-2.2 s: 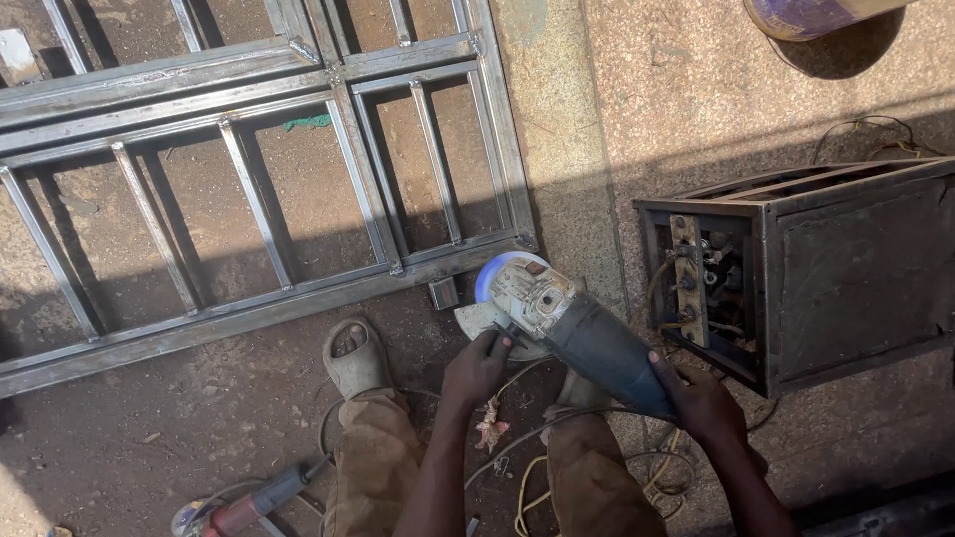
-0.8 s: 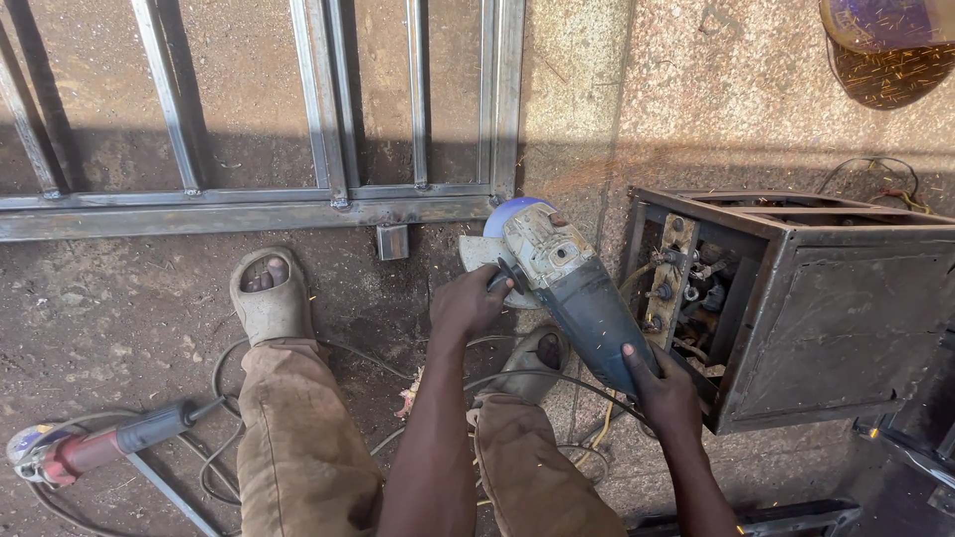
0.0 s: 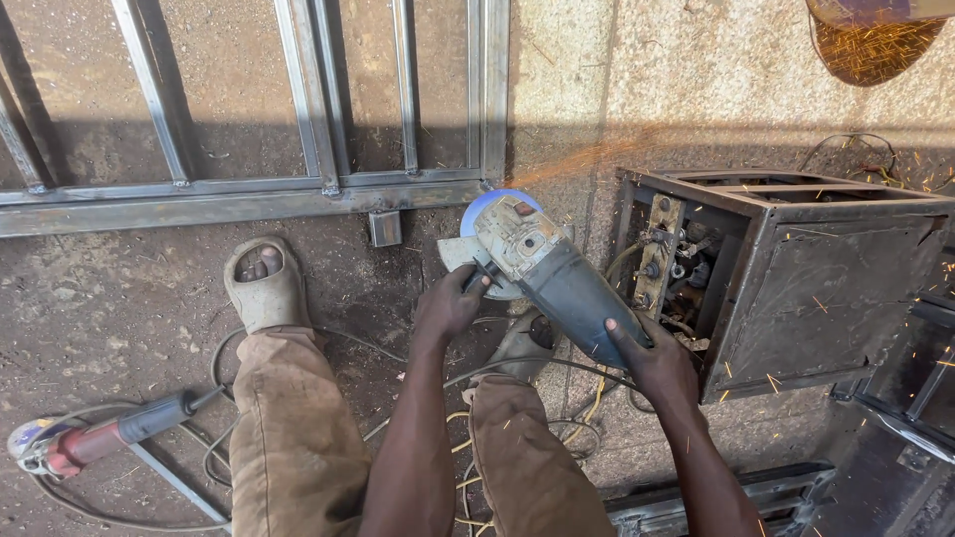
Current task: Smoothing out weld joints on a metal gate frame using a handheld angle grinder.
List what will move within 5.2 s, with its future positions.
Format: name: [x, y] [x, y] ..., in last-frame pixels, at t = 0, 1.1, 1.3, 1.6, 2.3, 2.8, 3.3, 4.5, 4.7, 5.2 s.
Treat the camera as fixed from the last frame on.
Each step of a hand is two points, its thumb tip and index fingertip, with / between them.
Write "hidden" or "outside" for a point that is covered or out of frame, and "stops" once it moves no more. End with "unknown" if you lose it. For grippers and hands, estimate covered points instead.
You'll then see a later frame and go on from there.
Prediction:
large blue-gray angle grinder: [560, 283] [552, 285] [560, 286] [553, 283] [573, 281] [560, 276] [557, 284] [562, 299] stops
right hand: [606, 319]/[628, 313] [601, 325]/[615, 324] [617, 326]/[629, 325] [604, 325]/[617, 322] [625, 319]/[645, 323] [617, 316]/[634, 318] [604, 319]/[616, 321] [607, 337]/[618, 339] [597, 340]/[599, 342] [598, 338]/[604, 345]

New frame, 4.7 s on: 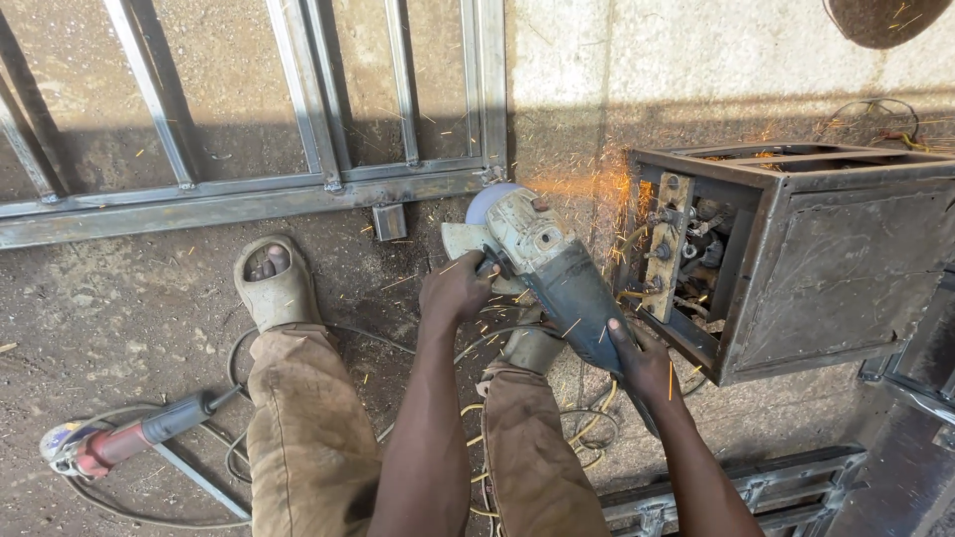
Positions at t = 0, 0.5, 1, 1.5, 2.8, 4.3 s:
large blue-gray angle grinder: [567, 283] [568, 282] [569, 291] [557, 280] [517, 273] [418, 259]
left hand: [495, 272]/[490, 270] [501, 267]/[494, 267] [505, 270]/[493, 275] [493, 264]/[486, 260] [441, 267]/[435, 261] [344, 297]/[355, 292]
right hand: [609, 320]/[612, 322] [610, 317]/[617, 325] [620, 332]/[611, 332] [595, 321]/[591, 348] [566, 303]/[569, 335] [467, 271]/[513, 267]

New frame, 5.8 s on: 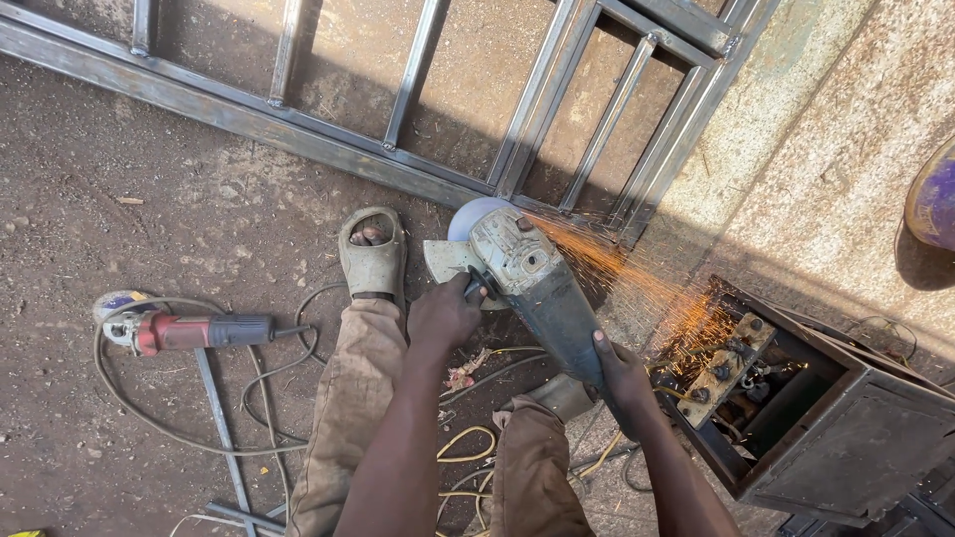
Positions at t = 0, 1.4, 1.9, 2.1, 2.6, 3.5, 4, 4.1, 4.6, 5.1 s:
large blue-gray angle grinder: [548, 301] [557, 306] [563, 307] [554, 303] [537, 304] [537, 290] [475, 187] [484, 140] [519, 9] [516, 6]
left hand: [480, 291]/[472, 284] [490, 292]/[478, 289] [497, 284]/[488, 282] [484, 282]/[475, 278] [469, 283]/[460, 276] [468, 262]/[459, 269] [397, 150]/[376, 166] [400, 101]/[387, 115] [428, 8]/[424, 9] [431, 14]/[425, 27]
right hand: [591, 331]/[579, 357] [602, 339]/[595, 369] [616, 346]/[598, 382] [604, 338]/[595, 370] [586, 336]/[577, 374] [588, 329]/[574, 382] [528, 229]/[511, 280] [541, 186]/[523, 234] [579, 34]/[581, 99] [571, 13]/[569, 87]

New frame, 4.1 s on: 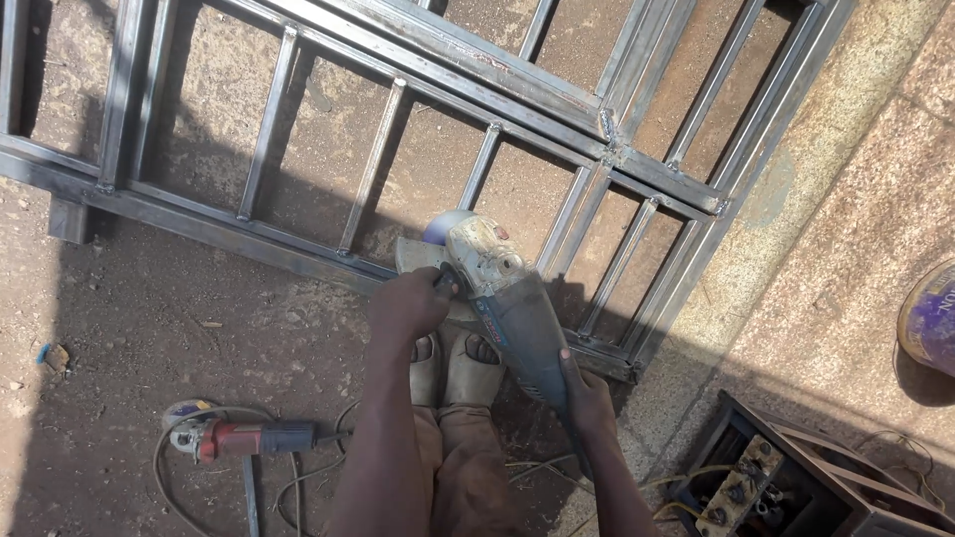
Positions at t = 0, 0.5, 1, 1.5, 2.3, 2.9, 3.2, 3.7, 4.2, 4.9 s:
large blue-gray angle grinder: [516, 310] [544, 211] [542, 209] [537, 205] [538, 208] [459, 199] [428, 173] [410, 149] [424, 175] [421, 157]
left hand: [452, 286]/[438, 288] [474, 212]/[469, 203] [475, 209]/[468, 211] [480, 209]/[467, 213] [473, 185]/[466, 184] [389, 199]/[392, 200] [357, 160]/[357, 166] [345, 154]/[351, 166] [345, 145]/[344, 173] [358, 153]/[358, 163]
right hand: [564, 350]/[548, 383] [592, 237]/[594, 271] [586, 230]/[584, 268] [566, 219]/[570, 254] [573, 240]/[573, 274] [516, 233]/[512, 280] [480, 216]/[476, 259] [436, 171]/[448, 227] [463, 206]/[453, 254] [459, 183]/[454, 230]

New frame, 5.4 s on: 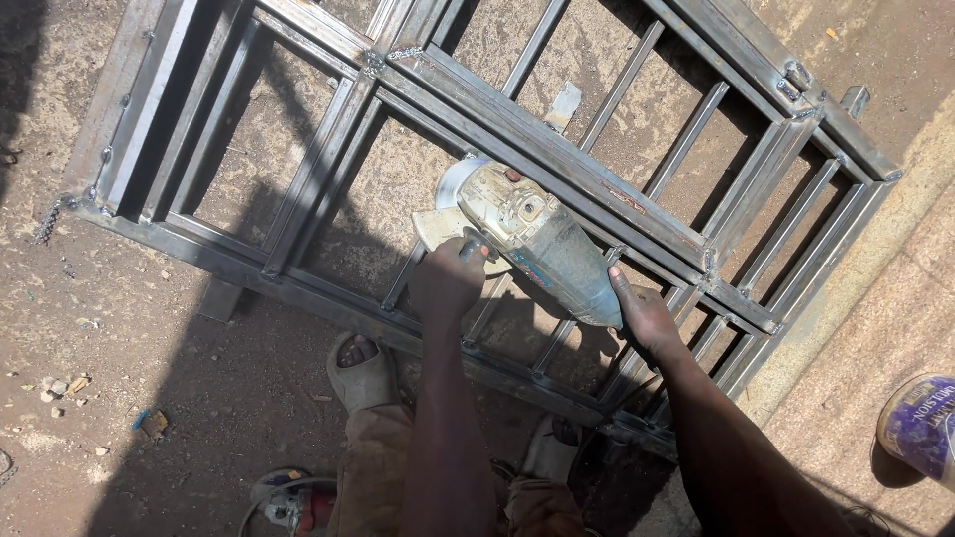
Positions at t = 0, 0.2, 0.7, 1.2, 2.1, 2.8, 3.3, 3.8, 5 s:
large blue-gray angle grinder: [549, 246] [520, 226] [532, 241] [530, 243] [519, 235] [526, 245] [589, 378] outside [771, 386]
left hand: [483, 256]/[472, 257] [457, 247]/[451, 243] [462, 247]/[458, 245] [460, 244]/[452, 241] [445, 236]/[442, 233] [456, 242]/[451, 237] [531, 360]/[501, 348] [659, 526]/[628, 522] [727, 384]/[716, 366]
right hand: [607, 271]/[606, 317] [590, 250]/[588, 280] [586, 261]/[582, 299] [591, 263]/[586, 305] [575, 258]/[570, 292] [586, 281]/[580, 325] [644, 436]/[623, 485] outside [802, 436]/[785, 449]

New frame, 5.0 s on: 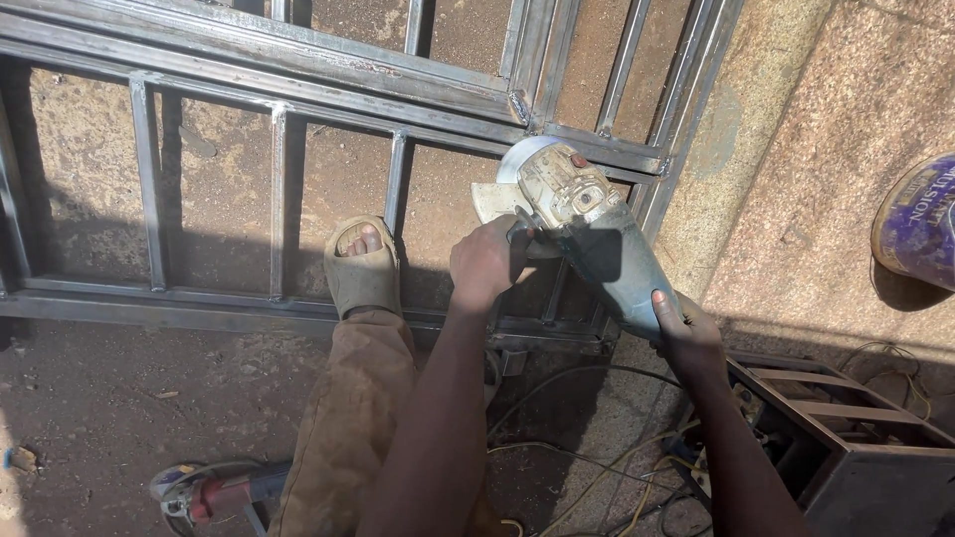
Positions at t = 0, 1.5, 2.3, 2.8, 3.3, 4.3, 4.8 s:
large blue-gray angle grinder: [603, 242] [612, 224] [618, 216] [626, 216] [614, 223] [661, 186] [657, 171]
left hand: [531, 258]/[523, 240] [529, 220]/[528, 233] [531, 220]/[534, 209] [534, 206]/[534, 209] [533, 221]/[541, 201] [585, 171]/[565, 185] [575, 173]/[560, 180]
right hand: [657, 292]/[655, 312] [673, 260]/[670, 286] [676, 257]/[677, 289] [669, 252]/[672, 286] [663, 258]/[662, 291] [724, 211]/[730, 258] [741, 188]/[765, 260]

